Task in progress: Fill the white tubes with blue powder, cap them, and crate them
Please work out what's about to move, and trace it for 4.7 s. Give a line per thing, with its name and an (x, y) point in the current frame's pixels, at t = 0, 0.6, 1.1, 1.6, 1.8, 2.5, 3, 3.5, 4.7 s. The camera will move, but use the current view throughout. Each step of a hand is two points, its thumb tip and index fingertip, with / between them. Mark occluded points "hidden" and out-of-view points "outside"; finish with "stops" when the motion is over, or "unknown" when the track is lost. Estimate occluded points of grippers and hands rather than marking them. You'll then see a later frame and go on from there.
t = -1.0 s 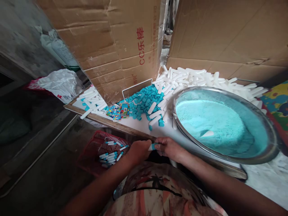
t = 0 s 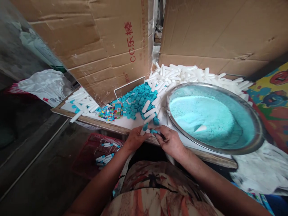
white plastic tube: (143, 131) (149, 135) (151, 138) (136, 147) (99, 155) hidden hidden hidden hidden
blue tube cap: (145, 127) (155, 134) (156, 138) (142, 145) (104, 151) hidden hidden hidden hidden
blue tube cap: (154, 131) (163, 133) hidden hidden hidden hidden hidden hidden hidden
white plastic tube: (150, 118) (150, 118) (150, 118) (150, 118) (150, 118) (157, 131) (165, 146) (178, 148) (158, 132)
left hand: (152, 134)/(152, 130) (145, 138)/(150, 132) (147, 139)/(149, 138) (131, 151)/(133, 148) (103, 162)/(102, 152) (151, 116)/(152, 114) (167, 151)/(166, 148) (185, 159)/(184, 151) (163, 136)/(162, 134)
right hand: (156, 133)/(153, 133) (165, 132)/(165, 132) (160, 137)/(163, 138) (147, 146)/(148, 143) (161, 146)/(160, 141) unknown

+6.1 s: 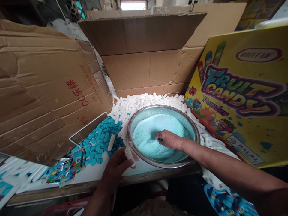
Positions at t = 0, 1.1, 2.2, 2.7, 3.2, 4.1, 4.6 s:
white plastic tube: (129, 156) (148, 135) (151, 138) (156, 141) stops
small white scoop: (157, 140) hidden (165, 136) (164, 134) (162, 134) (160, 134) (160, 134)
left hand: (134, 160)/(133, 157) (152, 136)/(151, 134) (155, 140)/(154, 138) (158, 146)/(158, 143) (158, 146)/(158, 143) (158, 146)/(157, 145) (158, 146)/(157, 145)
right hand: (160, 142)/(157, 142) (156, 149)/(156, 153) (171, 138)/(167, 138) (171, 133)/(166, 135) (170, 131)/(164, 134) (167, 130)/(162, 133) (166, 130)/(162, 133)

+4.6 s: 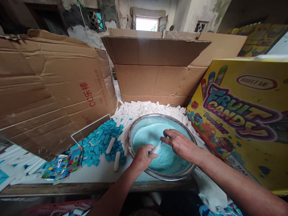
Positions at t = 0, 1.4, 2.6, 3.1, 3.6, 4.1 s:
white plastic tube: (155, 150) (139, 135) (107, 175) (111, 181) (113, 189) (118, 195)
blue tube cap: hidden hidden (116, 176) (120, 178) (121, 183) (124, 191)
small white scoop: (160, 144) (161, 156) stops
left hand: (156, 155)/(155, 155) (142, 141)/(143, 136) (110, 183)/(112, 173) (113, 189)/(113, 183) (117, 197)/(116, 196) (125, 209)/(126, 200)
right hand: (167, 141)/(162, 143) (143, 187)/(132, 189) (117, 179)/(115, 179) (119, 181)/(118, 180) (122, 182)/(123, 185) (126, 192)/(126, 193)

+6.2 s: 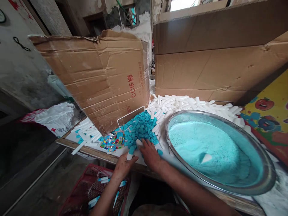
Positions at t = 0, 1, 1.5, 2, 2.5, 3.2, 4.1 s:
white plastic tube: hidden (137, 155) (134, 155) (136, 154) (137, 156) (128, 162) (144, 166)
blue tube cap: hidden (137, 149) (134, 149) (137, 148) (136, 150) (131, 148) hidden
right hand: (145, 152)/(139, 148) (150, 154)/(149, 150) (153, 148)/(149, 147) (150, 150)/(147, 147) (150, 163)/(147, 153) (142, 133)/(142, 131) (154, 163)/(149, 159)

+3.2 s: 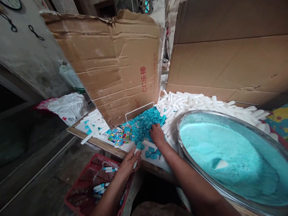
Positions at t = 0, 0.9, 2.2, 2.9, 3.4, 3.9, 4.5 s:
white plastic tube: (136, 158) (153, 165) (119, 191) hidden hidden hidden hidden
white plastic tube: hidden (167, 154) (167, 154) (170, 148) (159, 147) (183, 162) (190, 164)
left hand: (141, 151)/(141, 154) (158, 162)/(159, 159) (131, 190)/(132, 180) (159, 155)/(161, 151) (156, 148)/(154, 142) (176, 163)/(173, 158) (181, 164)/(178, 163)
right hand: (151, 130)/(150, 128) (164, 164)/(159, 159) (163, 191)/(156, 183) (175, 165)/(167, 157) (163, 152)/(160, 149) (184, 175)/(173, 156) (228, 166)/(220, 166)

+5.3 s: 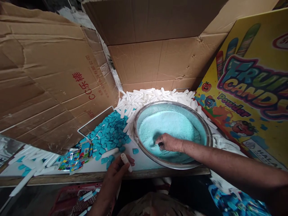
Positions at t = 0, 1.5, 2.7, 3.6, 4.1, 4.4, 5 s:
small white scoop: (157, 144) (175, 134) (167, 137) (168, 136) (170, 137) (175, 137) (165, 146)
white plastic tube: (126, 161) (162, 141) (162, 143) (162, 144) (162, 143) (163, 143) (95, 149)
left hand: (131, 161)/(132, 161) (164, 142)/(163, 146) (162, 147)/(163, 147) (162, 148)/(162, 146) (162, 149)/(163, 141) (162, 150)/(169, 145) (103, 150)/(102, 145)
right hand: (160, 148)/(157, 149) (181, 135)/(177, 137) (177, 134)/(170, 138) (175, 134)/(170, 138) (180, 131)/(172, 136) (182, 133)/(175, 136) (137, 167)/(132, 170)

